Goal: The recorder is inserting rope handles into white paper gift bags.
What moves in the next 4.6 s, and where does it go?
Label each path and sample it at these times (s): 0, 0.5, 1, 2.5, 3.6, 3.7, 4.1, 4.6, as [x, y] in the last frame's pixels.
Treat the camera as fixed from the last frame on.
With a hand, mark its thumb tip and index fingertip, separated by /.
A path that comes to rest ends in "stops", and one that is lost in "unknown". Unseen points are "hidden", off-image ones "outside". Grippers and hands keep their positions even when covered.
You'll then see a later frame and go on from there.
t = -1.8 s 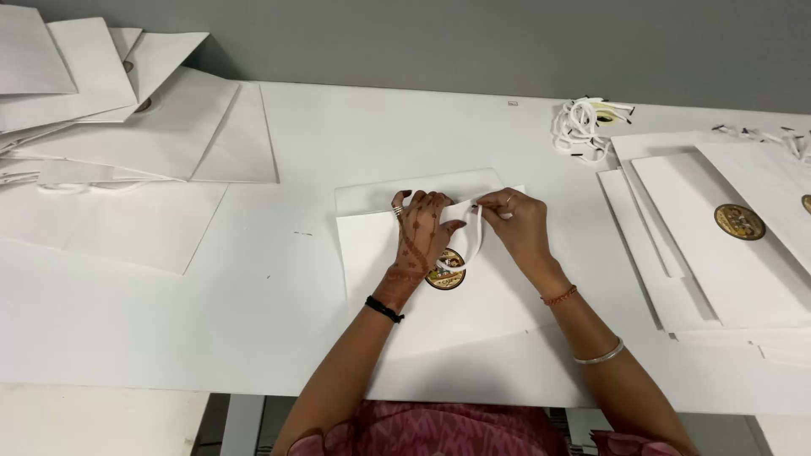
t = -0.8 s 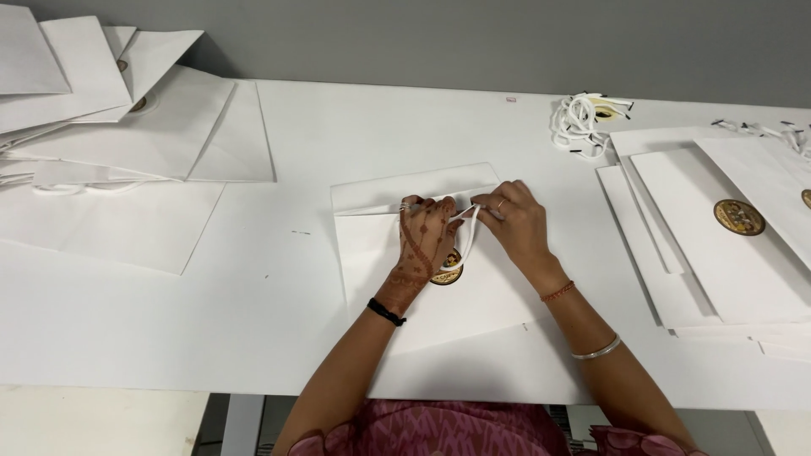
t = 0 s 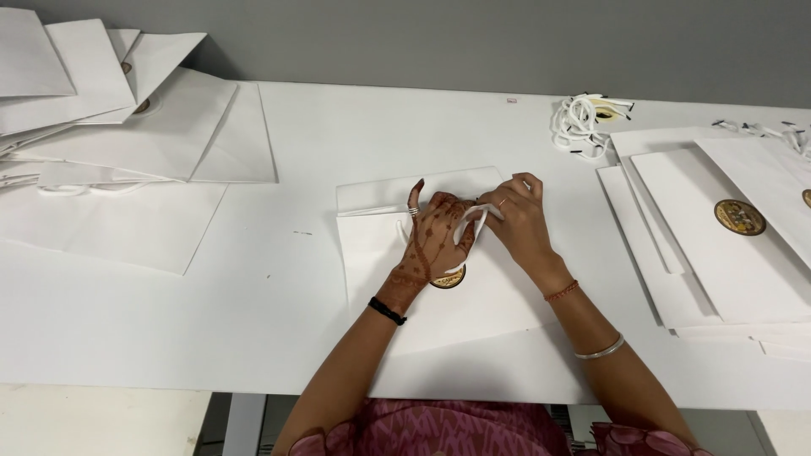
white paper gift bag with round logo: [438, 267] [449, 270] [458, 275] [446, 268] [469, 269] [466, 248] [503, 146] [498, 153]
white rope handle with black tips: [474, 243] [480, 250] [488, 261] [473, 277] [499, 276] [497, 265] [503, 231] [484, 244]
left hand: [472, 222]/[476, 210] [484, 223]/[463, 211] [490, 232]/[473, 228] [474, 219]/[460, 214] [505, 243]/[498, 237] [491, 234]/[499, 225] [486, 233]/[477, 199] [420, 174]/[419, 161]
right hand: [474, 213]/[482, 204] [513, 221]/[477, 203] [494, 209]/[491, 207] [485, 256]/[514, 265] [508, 216]/[513, 209] [511, 200]/[518, 195] [555, 159]/[569, 167] [535, 171]/[544, 177]

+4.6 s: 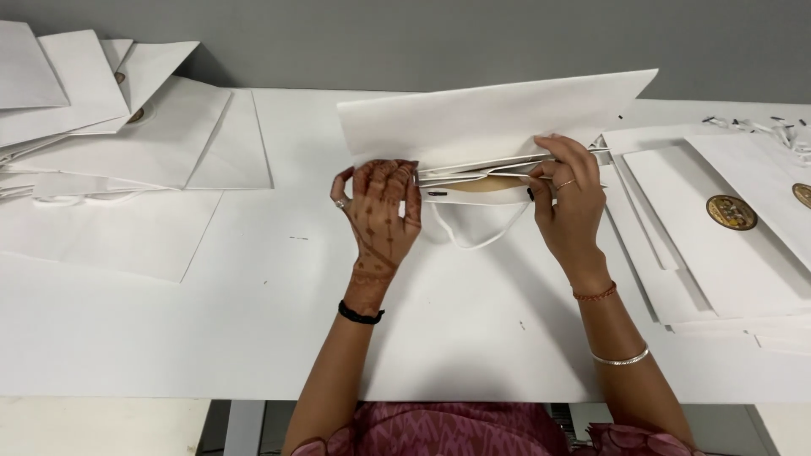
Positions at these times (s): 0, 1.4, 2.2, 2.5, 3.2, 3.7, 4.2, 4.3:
white paper gift bag with round logo: [488, 155] [448, 119] [465, 148] [469, 150] [480, 150] [485, 154] [486, 162] [487, 166]
white rope handle with black tips: [476, 246] [455, 211] [458, 234] [461, 238] [468, 243] [468, 244] [476, 245] [476, 248]
white rope handle with black tips: hidden hidden [590, 142] [633, 120] [422, 237] [441, 252] [454, 243] [454, 246]
left hand: [411, 177]/[410, 164] [371, 154]/[374, 137] [386, 167]/[382, 163] [389, 169]/[384, 168] [409, 182]/[398, 175] [420, 184]/[417, 177] [427, 192]/[425, 183] [429, 197]/[425, 191]
right hand: [525, 172]/[535, 177] [629, 71]/[637, 73] [578, 164]/[577, 159] [689, 87]/[693, 84] [443, 177]/[440, 169] [436, 182]/[450, 186] [455, 178]/[453, 183] [456, 189]/[454, 191]

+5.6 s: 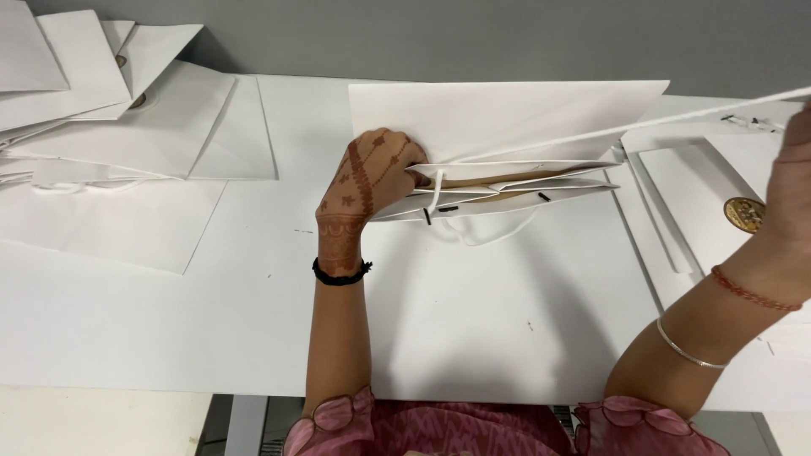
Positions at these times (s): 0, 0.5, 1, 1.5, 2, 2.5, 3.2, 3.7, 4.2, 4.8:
white paper gift bag with round logo: [501, 155] [494, 153] [486, 156] [491, 153] [493, 151] [492, 151] [491, 148] [489, 146] [488, 145] [481, 141]
white rope handle with black tips: hidden hidden hidden [492, 243] [507, 233] [491, 232] [486, 238] [478, 236] [477, 234] [480, 228]
left hand: [423, 177]/[418, 168] [415, 175]/[414, 161] [409, 176]/[415, 166] [413, 174]/[418, 166] [411, 176]/[416, 165] [412, 176]/[416, 165] [414, 173]/[416, 160] [409, 167]/[415, 157] [407, 164]/[413, 153] [408, 162]/[410, 151]

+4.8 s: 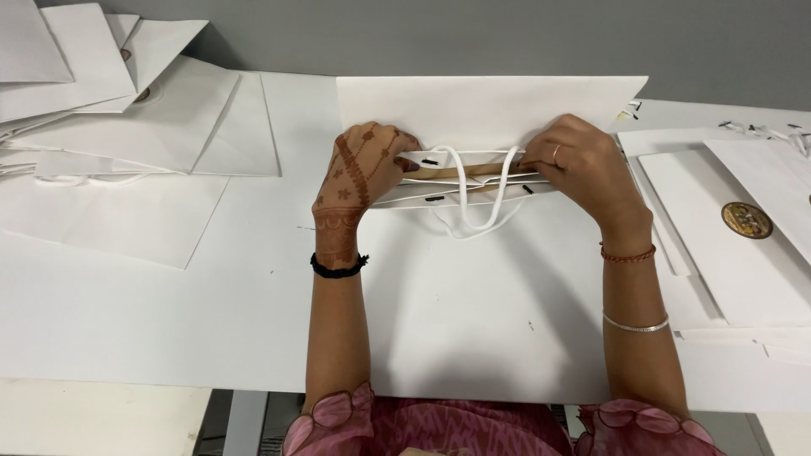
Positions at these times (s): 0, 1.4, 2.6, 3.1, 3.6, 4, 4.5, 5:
white paper gift bag with round logo: [482, 142] [481, 138] [492, 137] [497, 135] [570, 205] [512, 136] [402, 60] [26, 79]
white rope handle with black tips: [474, 234] [474, 231] [471, 230] [499, 160] [647, 114] [576, 167] outside outside
white rope handle with black tips: [479, 228] [491, 212] [497, 206] [509, 151] [677, 114] [589, 135] hidden hidden
left hand: [410, 161]/[411, 150] [411, 158]/[411, 149] [414, 152]/[412, 154] [443, 150]/[409, 109] [463, 157]/[444, 136] [389, 93]/[389, 81] [236, 84]/[234, 78] [49, 156]/[22, 150]
right hand: [528, 156]/[529, 156] [543, 146]/[547, 137] [466, 263]/[476, 211] [503, 170]/[490, 173] [650, 148]/[642, 134] outside/[779, 89] [556, 159]/[574, 128] unknown

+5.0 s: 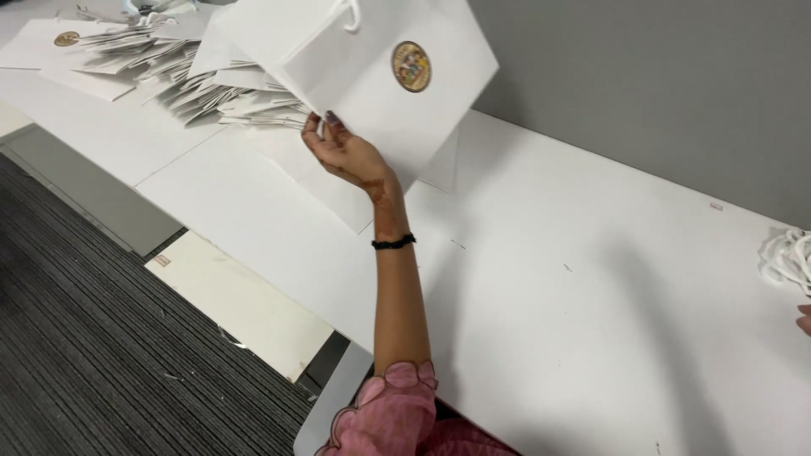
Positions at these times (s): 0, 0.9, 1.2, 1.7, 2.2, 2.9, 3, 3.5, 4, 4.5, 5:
white paper gift bag with round logo: [374, 70] hidden hidden hidden [403, 49] stops
white paper gift bag with round logo: outside outside outside outside outside [606, 269] [611, 273] [641, 294] [639, 311] [703, 344] [669, 347]
left hand: [330, 119]/[317, 110] [620, 240]/[597, 239] [607, 311]/[586, 307] [593, 302]/[587, 299] [597, 252]/[612, 267] [502, 224]/[508, 226] [504, 226]/[505, 230] [504, 241]/[504, 243] [510, 233]/[521, 236] [548, 223]/[513, 172] [587, 299]/[582, 268]

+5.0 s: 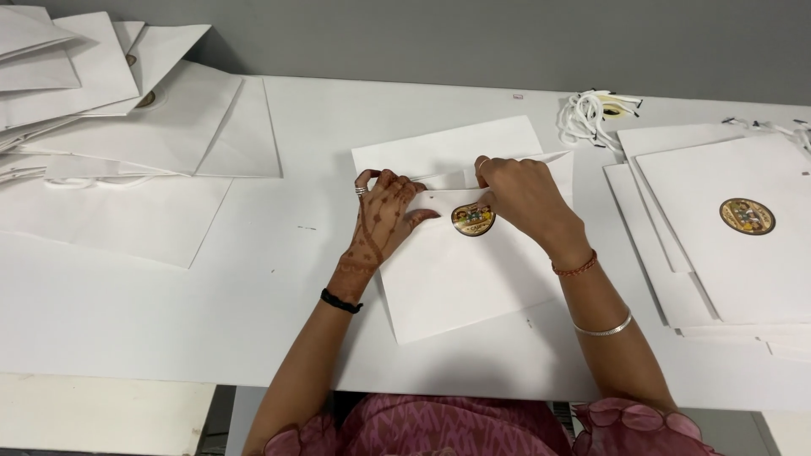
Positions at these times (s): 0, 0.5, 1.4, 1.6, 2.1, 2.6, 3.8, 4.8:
white paper gift bag with round logo: [466, 231] [460, 246] [462, 249] [461, 250] [462, 250] [465, 255] [460, 262] [461, 263]
white rope handle with black tips: hidden hidden hidden [591, 141] [610, 137] [592, 167] [459, 264] [463, 258]
left hand: [437, 214]/[422, 189] [426, 211]/[418, 201] [426, 220]/[417, 205] [426, 221]/[417, 205] [426, 222]/[418, 206] [427, 222]/[417, 208] [418, 218]/[416, 211] [423, 222]/[426, 204]
right hand: [483, 197]/[490, 191] [656, 100]/[648, 95] [601, 164]/[594, 162] [578, 167]/[596, 156] [660, 104]/[655, 99] [612, 93]/[610, 85] [432, 220]/[436, 215] [426, 213]/[433, 193]

